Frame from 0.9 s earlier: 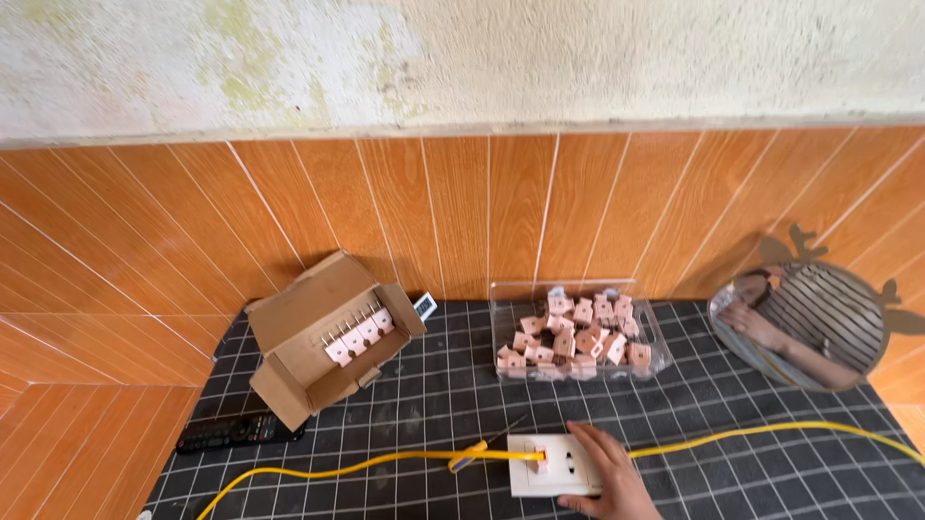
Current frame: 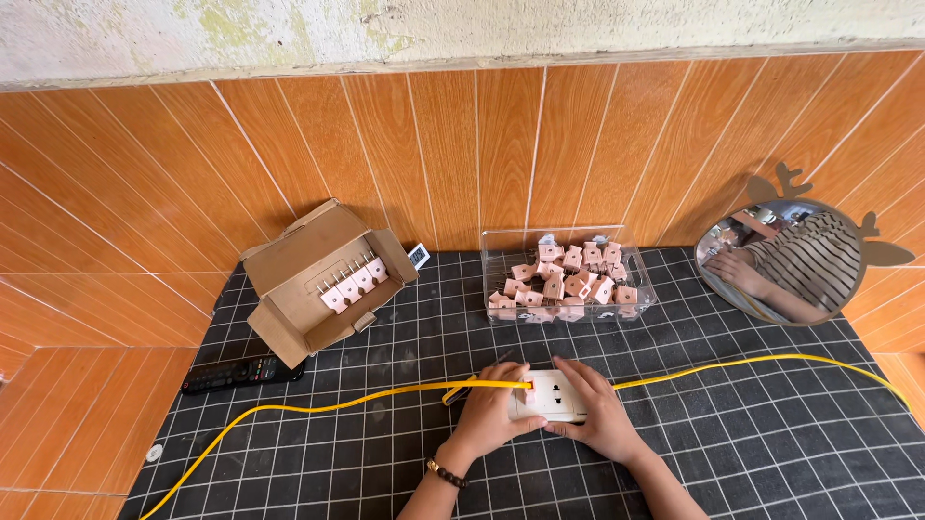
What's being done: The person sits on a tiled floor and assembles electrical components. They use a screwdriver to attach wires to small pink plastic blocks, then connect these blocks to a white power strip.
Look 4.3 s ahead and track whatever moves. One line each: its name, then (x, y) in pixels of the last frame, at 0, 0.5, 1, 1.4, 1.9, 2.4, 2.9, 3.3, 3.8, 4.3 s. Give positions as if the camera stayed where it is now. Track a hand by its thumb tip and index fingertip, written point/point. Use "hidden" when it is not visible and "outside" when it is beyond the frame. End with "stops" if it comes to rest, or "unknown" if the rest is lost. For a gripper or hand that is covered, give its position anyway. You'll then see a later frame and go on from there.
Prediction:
white power strip: (548, 396) (548, 396) (548, 396) (548, 396) (548, 396) (548, 396) (548, 396) (551, 396) (565, 388) (672, 355)
pink plug shell half: (526, 390) (526, 390) (526, 390) (526, 390) (526, 390) (526, 390) (526, 390) (528, 384) (522, 361) (545, 369)
left hand: (543, 422)/(527, 370) (540, 424)/(530, 368) (541, 423)/(528, 363) (540, 423)/(524, 363) (542, 425)/(524, 357) (541, 422)/(528, 364) (541, 424)/(530, 376) (537, 397)/(536, 378) (523, 376)/(520, 350) (516, 376)/(532, 366)
right hand: (544, 430)/(556, 361) (542, 428)/(550, 368) (543, 428)/(552, 367) (544, 429)/(551, 368) (544, 428)/(551, 367) (545, 427)/(552, 367) (545, 428)/(551, 367) (545, 432)/(550, 367) (566, 425)/(579, 352) (654, 371)/(719, 354)

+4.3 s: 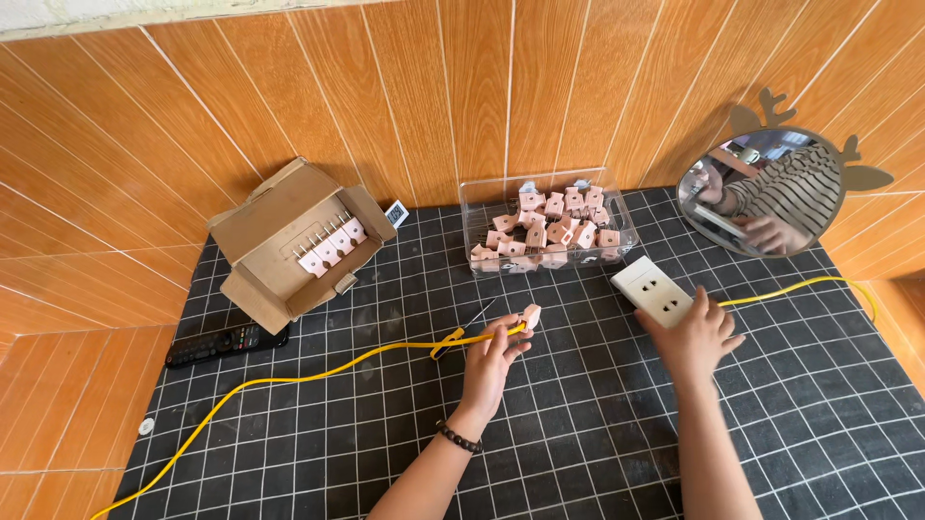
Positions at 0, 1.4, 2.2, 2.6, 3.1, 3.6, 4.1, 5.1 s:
yellow-handled screwdriver: (455, 335) (488, 319) (499, 325) stops
yellow cable: (321, 376) (330, 402) stops
pink plug shell half: (530, 316) (546, 316) (549, 312) stops
left hand: (502, 326)/(518, 315) (498, 323)/(489, 316) (498, 333)/(500, 328) (491, 335)/(504, 327) (491, 331)/(498, 317) (490, 331)/(499, 312) (495, 329)/(501, 318) (486, 317)/(494, 327)
right hand: (637, 312)/(700, 290) (559, 308)/(539, 300) (564, 305)/(544, 299) (557, 310)/(551, 300) (558, 313)/(555, 302) stops

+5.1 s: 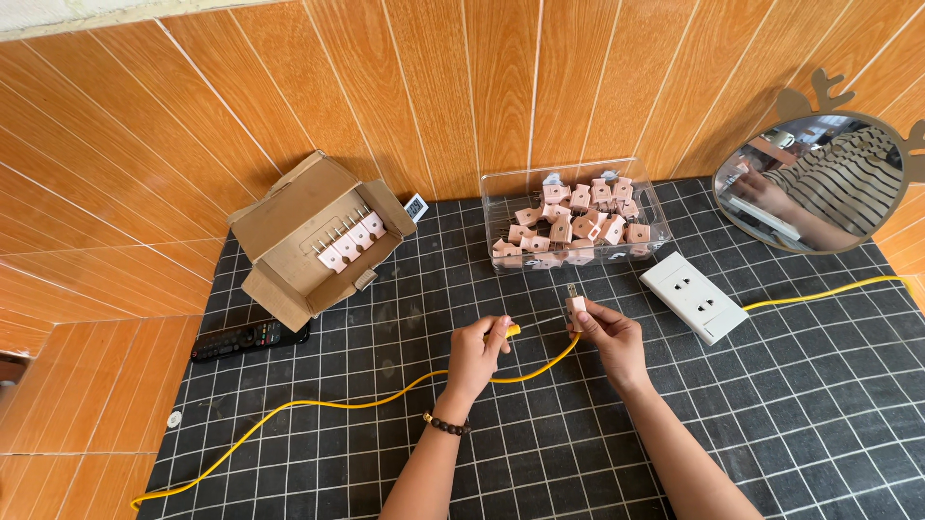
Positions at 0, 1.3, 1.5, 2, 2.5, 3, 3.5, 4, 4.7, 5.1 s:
yellow-handled screwdriver: (513, 329) (513, 327) (513, 325) (512, 327) (512, 327) (511, 323) (511, 322) (511, 324) (518, 335) (558, 384)
pink plug shell half: (577, 311) (576, 309) (579, 306) (576, 309) (577, 308) (577, 308) (577, 307) (576, 307) (597, 310) (599, 310)
left hand: (505, 318)/(514, 328) (508, 318)/(514, 322) (514, 327)/(519, 316) (504, 317)/(511, 318) (508, 317)/(513, 322) (517, 327)/(517, 309) (512, 325)/(515, 312) (512, 320)/(514, 313) (527, 339)/(519, 333) (557, 390)/(552, 379)

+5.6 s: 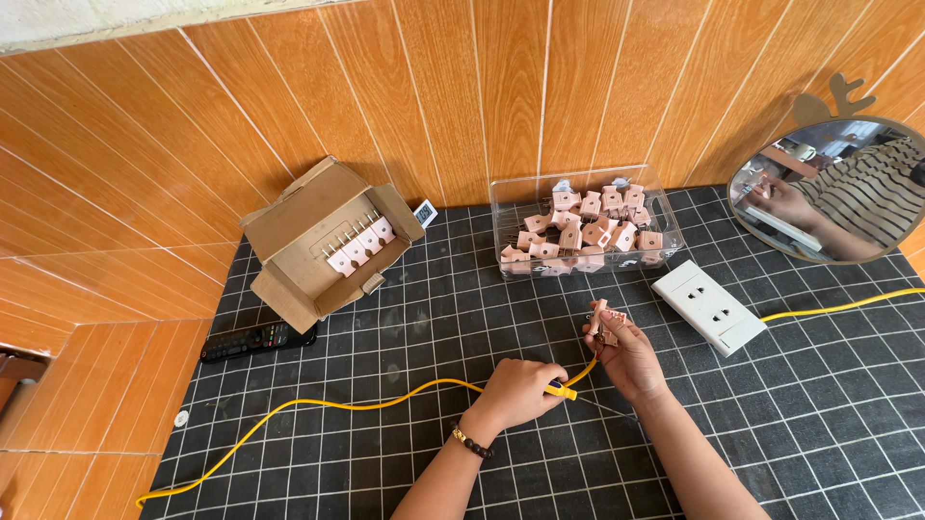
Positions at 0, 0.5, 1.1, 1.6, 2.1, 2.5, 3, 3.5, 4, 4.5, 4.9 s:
yellow-handled screwdriver: (568, 394) (572, 399) (572, 393) (571, 393) (553, 364) (530, 342) (521, 344) (530, 350) (536, 348) (542, 357) (542, 357)
yellow cable: (361, 407) (361, 407) (360, 407) (360, 407) (349, 400) (334, 397) (334, 397) (334, 397) (334, 397) (344, 410) (344, 409)
pink plug shell half: (613, 321) (615, 319) (638, 312) (635, 316) (610, 321) (589, 326) (599, 332) (585, 344) (613, 313) (622, 307) (622, 307)
pink plug shell half: (597, 316) (597, 315) (634, 309) (632, 315) hidden hidden hidden (592, 321) hidden hidden hidden
left hand: (562, 394)/(563, 380) (564, 400)/(564, 386) (564, 397)/(565, 382) (564, 393)/(564, 381) (545, 369)/(544, 360) (534, 346)/(518, 341) (526, 344)/(527, 340) (536, 357)/(527, 351) (545, 356)/(537, 346) (558, 370)/(558, 365) (558, 368)/(558, 363)
right hand: (603, 313)/(592, 306) (604, 312)/(594, 305) (624, 315)/(637, 295) (627, 324)/(643, 298) (615, 326)/(626, 304) (587, 338)/(589, 315) (627, 314)/(625, 294) (578, 343)/(573, 330) (610, 309)/(603, 312) (573, 339)/(571, 331) (548, 373)/(547, 358)

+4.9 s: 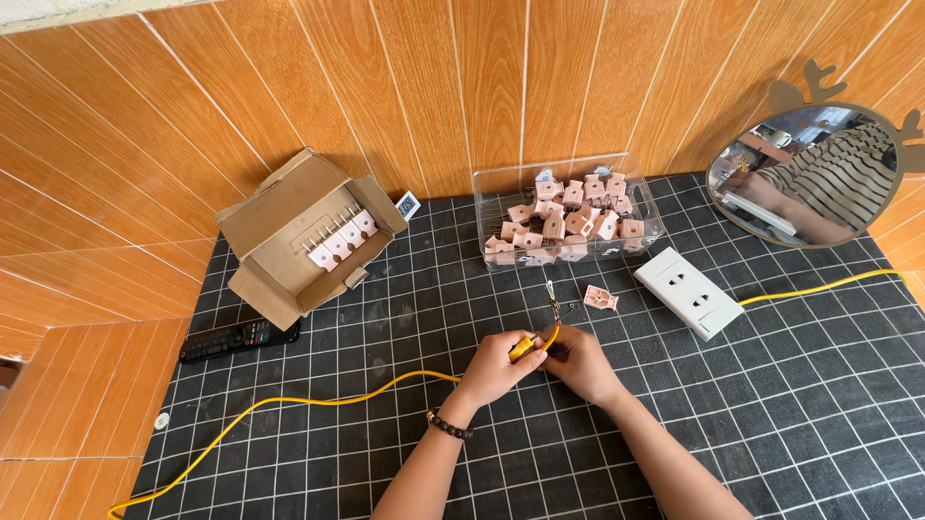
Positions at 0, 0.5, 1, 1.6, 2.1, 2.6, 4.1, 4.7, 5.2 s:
yellow-handled screwdriver: (528, 344) (527, 344) (525, 345) (513, 326) (510, 324) (510, 327) (507, 327) (509, 331) (518, 341)
left hand: (543, 355)/(543, 349) (540, 356)/(543, 349) (540, 349)/(542, 332) (513, 334)/(516, 317) (506, 332)/(513, 316) (509, 327)/(516, 322) (503, 317)/(507, 318) (501, 316)/(507, 328) (534, 358)/(524, 343)
right hand: (534, 359)/(533, 345) (598, 302)/(602, 293) (567, 314)/(562, 307) (582, 304)/(576, 300) (582, 304)/(576, 300) (575, 309)/(573, 304) stops

